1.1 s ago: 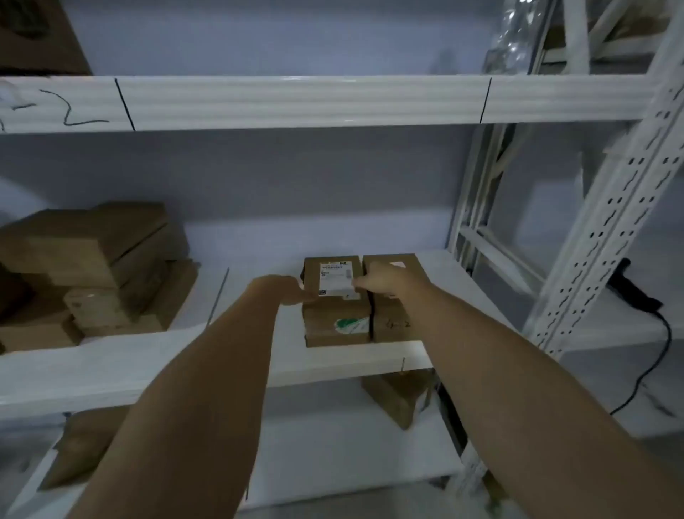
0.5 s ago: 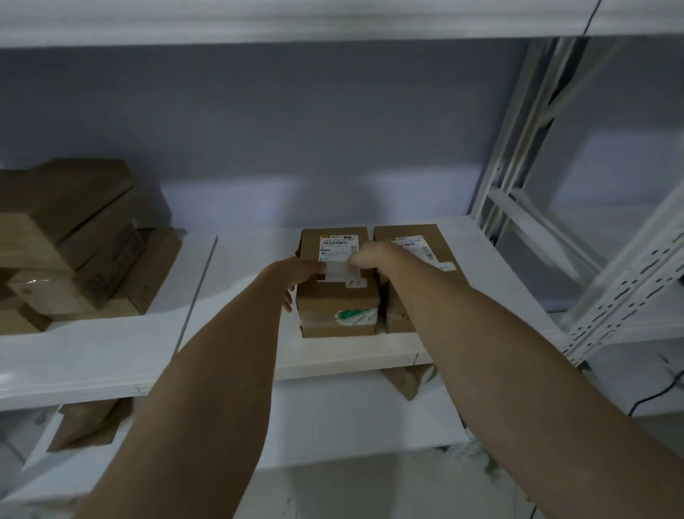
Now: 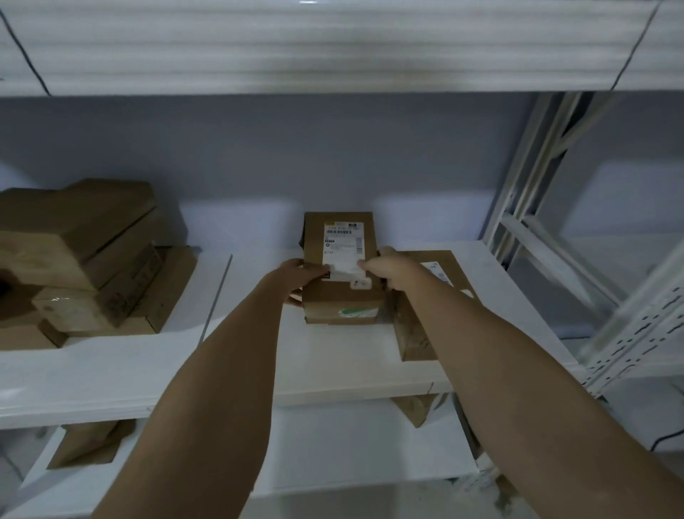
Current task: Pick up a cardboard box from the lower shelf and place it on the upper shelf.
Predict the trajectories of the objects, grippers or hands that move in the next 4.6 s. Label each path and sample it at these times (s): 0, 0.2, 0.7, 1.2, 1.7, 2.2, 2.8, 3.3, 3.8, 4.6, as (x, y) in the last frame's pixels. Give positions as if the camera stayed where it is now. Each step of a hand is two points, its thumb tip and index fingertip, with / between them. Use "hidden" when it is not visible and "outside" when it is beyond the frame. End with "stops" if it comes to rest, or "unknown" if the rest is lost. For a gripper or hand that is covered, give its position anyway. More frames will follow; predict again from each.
cardboard box with green-striped tape and shipping label: (341, 266) (337, 228) (293, 248) (165, 294) outside outside hidden outside outside outside
left hand: (331, 268)/(314, 268) (327, 247)/(306, 226) (281, 269)/(256, 247) (149, 328)/(120, 303) outside unknown
right hand: (355, 265)/(368, 259) (360, 243)/(369, 228) (317, 262)/(323, 239) (199, 304)/(210, 270) outside outside unknown

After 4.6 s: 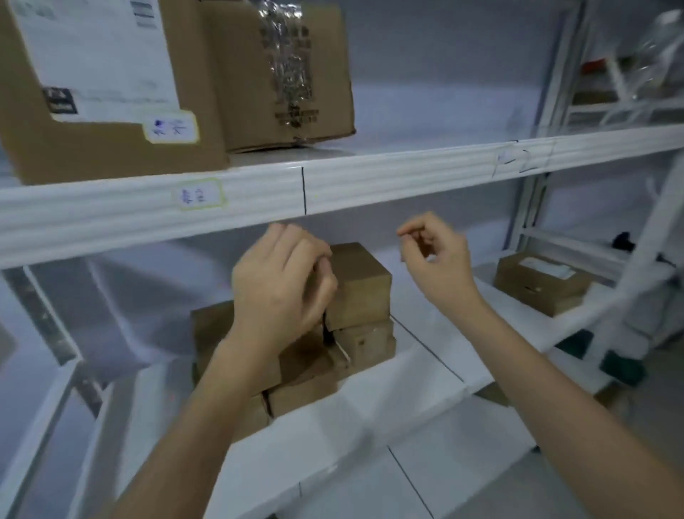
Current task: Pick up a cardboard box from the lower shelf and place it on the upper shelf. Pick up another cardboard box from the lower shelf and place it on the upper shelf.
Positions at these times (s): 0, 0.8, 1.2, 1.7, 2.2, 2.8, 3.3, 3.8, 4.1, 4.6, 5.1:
plain cardboard box with shipping label: (543, 282) (543, 282) (543, 282) (543, 282) (539, 281) (542, 278) (536, 273) (507, 284) (492, 313) (504, 358) (607, 212)
left hand: (317, 245)/(320, 251) (492, 349)/(471, 351) (512, 328)/(507, 334) (532, 266)/(510, 278) (532, 262)/(504, 276) (541, 267)/(526, 284) (540, 267)/(515, 274) (521, 285)/(490, 285) (516, 319)/(487, 316) (527, 378)/(497, 365) (670, 226)/(603, 199)
right hand: (402, 233)/(399, 232) (594, 352)/(587, 357) (610, 330)/(605, 333) (599, 266)/(596, 268) (568, 260)/(563, 266) (555, 258)/(555, 273) (558, 258)/(546, 265) (533, 270)/(518, 270) (522, 294)/(502, 293) (539, 335)/(532, 328) (643, 200)/(630, 184)

